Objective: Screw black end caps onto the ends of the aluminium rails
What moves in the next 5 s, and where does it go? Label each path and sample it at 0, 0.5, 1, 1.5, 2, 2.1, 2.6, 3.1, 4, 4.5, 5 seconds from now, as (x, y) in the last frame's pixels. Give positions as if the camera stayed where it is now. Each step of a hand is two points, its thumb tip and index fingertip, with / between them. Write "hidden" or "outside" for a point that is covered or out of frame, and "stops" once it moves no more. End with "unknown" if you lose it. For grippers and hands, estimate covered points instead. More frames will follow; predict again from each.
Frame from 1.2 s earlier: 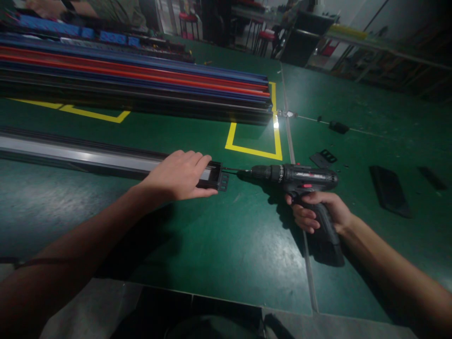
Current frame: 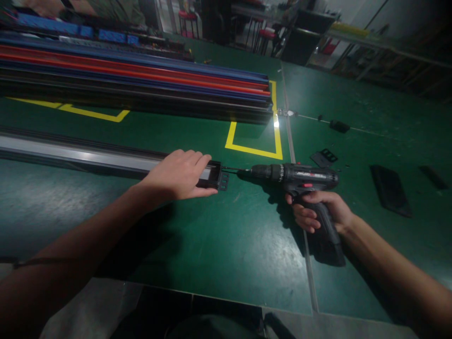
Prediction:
left hand: (216, 188)/(209, 162) (216, 188)/(208, 162) (216, 188)/(208, 161) (216, 189)/(208, 162) (217, 188)/(208, 161) (217, 189)/(208, 162) (216, 189)/(218, 160) (215, 190)/(223, 173) (215, 189)/(222, 171) stops

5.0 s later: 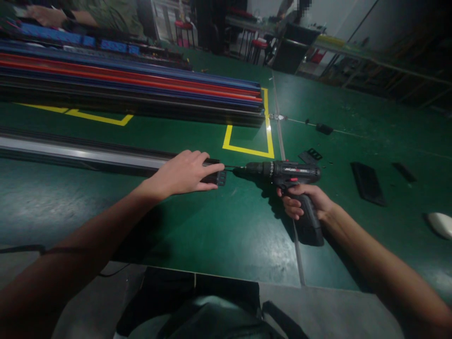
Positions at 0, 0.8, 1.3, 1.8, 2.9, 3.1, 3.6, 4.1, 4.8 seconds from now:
left hand: (216, 185)/(222, 167) (215, 184)/(222, 167) (216, 184)/(219, 160) (217, 185)/(215, 158) stops

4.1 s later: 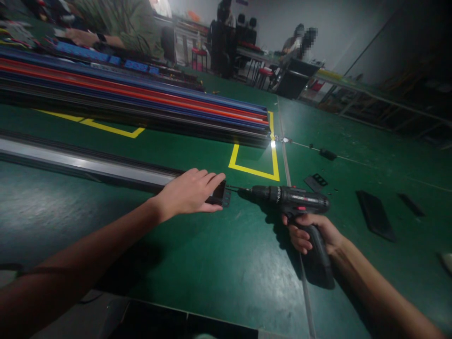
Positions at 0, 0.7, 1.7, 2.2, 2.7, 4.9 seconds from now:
black cordless drill: (299, 206) (299, 207) (307, 210) (310, 214) (308, 211) (352, 237)
black aluminium rail with silver channel: (109, 169) (109, 169) (109, 169) (109, 169) (109, 169) (31, 170)
left hand: (221, 205)/(223, 177) (221, 206)/(223, 176) outside unknown

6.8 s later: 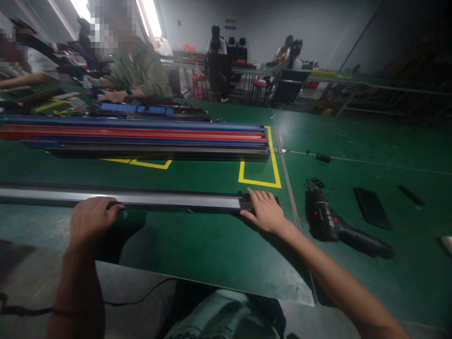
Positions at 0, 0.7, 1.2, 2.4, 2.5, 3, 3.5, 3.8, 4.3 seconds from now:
black aluminium rail with silver channel: (161, 154) (161, 154) (161, 154) (157, 152) (158, 152) (156, 153) (151, 159) (148, 164) (143, 171)
left hand: (120, 203)/(115, 206) (107, 206)/(103, 201) (120, 157)/(113, 164) (156, 155)/(153, 154) (155, 156)/(152, 155) (150, 157)/(149, 157) unknown
right hand: (240, 211)/(247, 189) (291, 188)/(289, 193) (287, 198)/(295, 211) (266, 158)/(265, 157) (267, 157)/(265, 157) (270, 158)/(268, 159) (270, 163)/(268, 163) (270, 165)/(268, 165) (269, 173)/(268, 173)

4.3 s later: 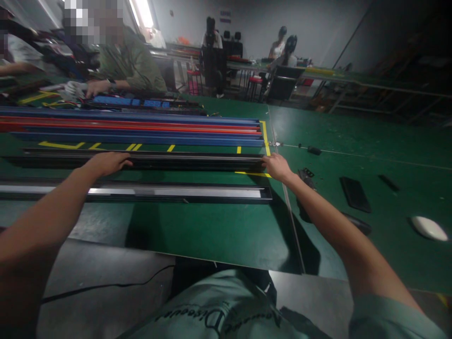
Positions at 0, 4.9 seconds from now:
black aluminium rail with silver channel: (143, 161) (155, 187)
blue aluminium rail: (140, 139) (150, 144)
left hand: (129, 162)/(128, 163) (144, 145)/(146, 145)
right hand: (264, 164)/(263, 164) (265, 148)/(265, 148)

